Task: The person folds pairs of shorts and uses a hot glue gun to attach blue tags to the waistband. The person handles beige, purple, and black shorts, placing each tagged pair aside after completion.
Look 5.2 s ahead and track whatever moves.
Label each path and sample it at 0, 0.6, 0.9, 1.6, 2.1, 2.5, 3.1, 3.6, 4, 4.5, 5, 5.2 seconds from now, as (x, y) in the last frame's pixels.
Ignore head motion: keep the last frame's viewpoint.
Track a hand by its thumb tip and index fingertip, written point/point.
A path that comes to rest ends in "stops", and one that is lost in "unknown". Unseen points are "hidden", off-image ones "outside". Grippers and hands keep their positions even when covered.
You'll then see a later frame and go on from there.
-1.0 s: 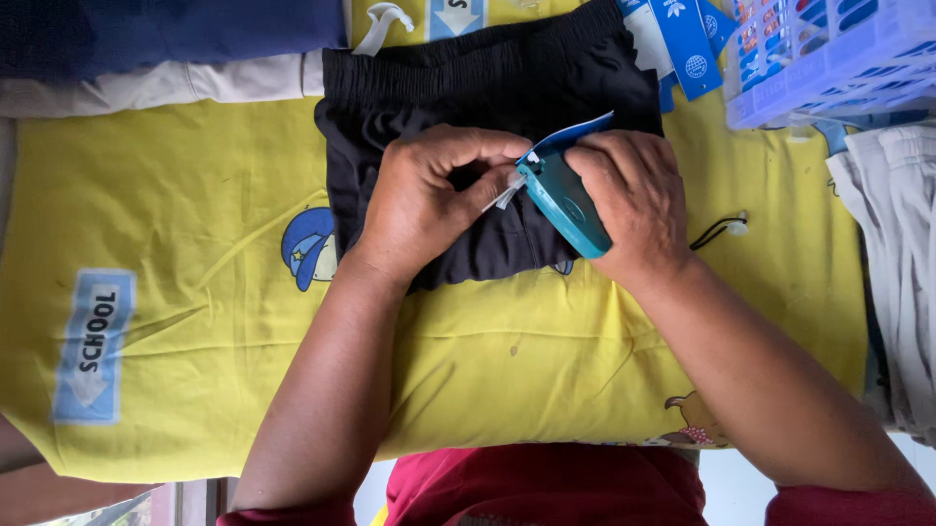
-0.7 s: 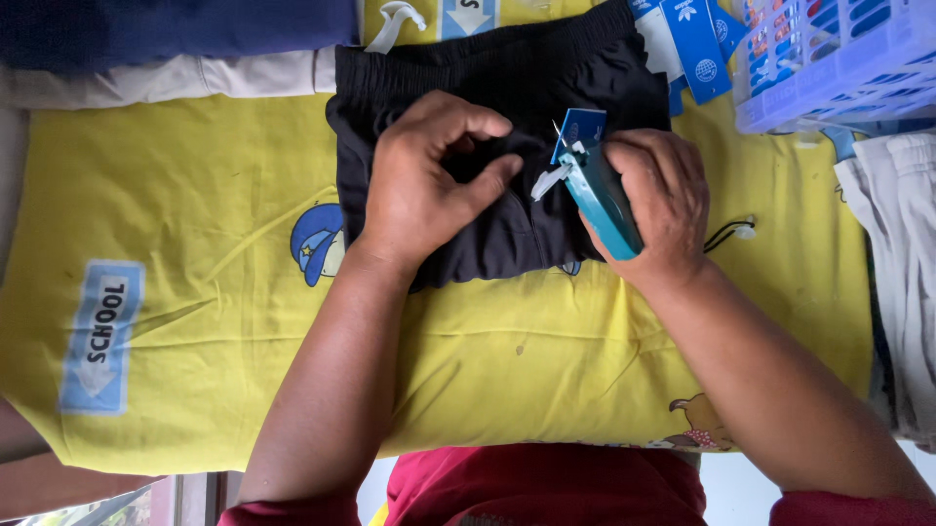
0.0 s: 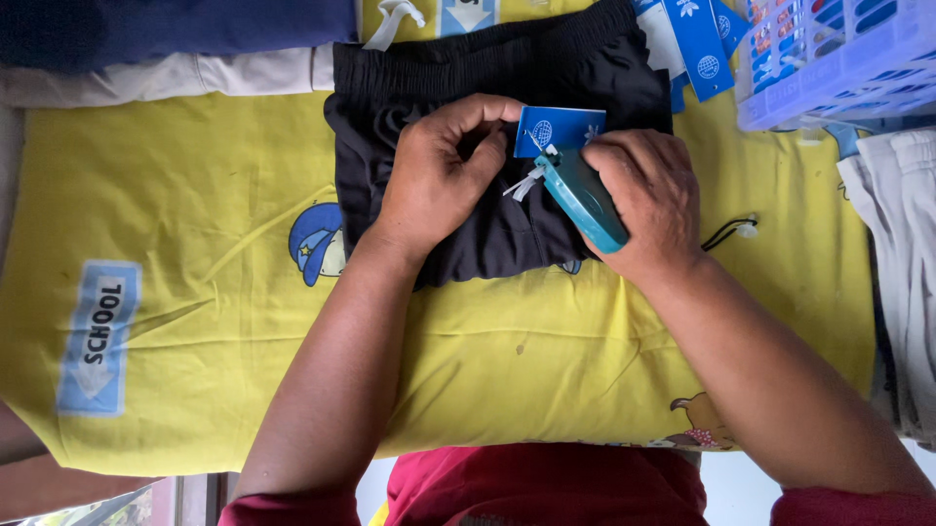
teal tagging gun: (582, 199) (644, 153) (625, 159) (608, 173) (595, 185) (596, 185) (629, 157) (615, 167) (651, 152) (698, 145) (673, 147) (665, 152)
blue paper hang tag: (560, 130) (598, 134) stops
white plastic fastener strip: (525, 183) (641, 72) (600, 83) (575, 104) (564, 102) (568, 101) (513, 80) (515, 80) (524, 90) (582, 136) (526, 96) (539, 105)
left hand: (498, 134)/(529, 116) (575, 140)/(557, 124) (581, 130)/(562, 106) (552, 132)/(549, 140) (551, 124)/(551, 124) (557, 116)/(554, 120) (510, 83)/(508, 70) (518, 95)/(500, 52) (529, 101)/(509, 57) (592, 151)/(579, 132) (526, 100)/(507, 92) (541, 108)/(522, 99)
right hand: (571, 176)/(583, 158) (650, 136)/(589, 152) (601, 170)/(577, 162) (572, 186)/(567, 162) (559, 194)/(562, 183) (561, 190)/(570, 181) (608, 160)/(575, 158) (583, 178)/(575, 180) (585, 178)/(589, 179) (612, 162)/(642, 137) (593, 177)/(621, 150) (588, 196)/(602, 162)

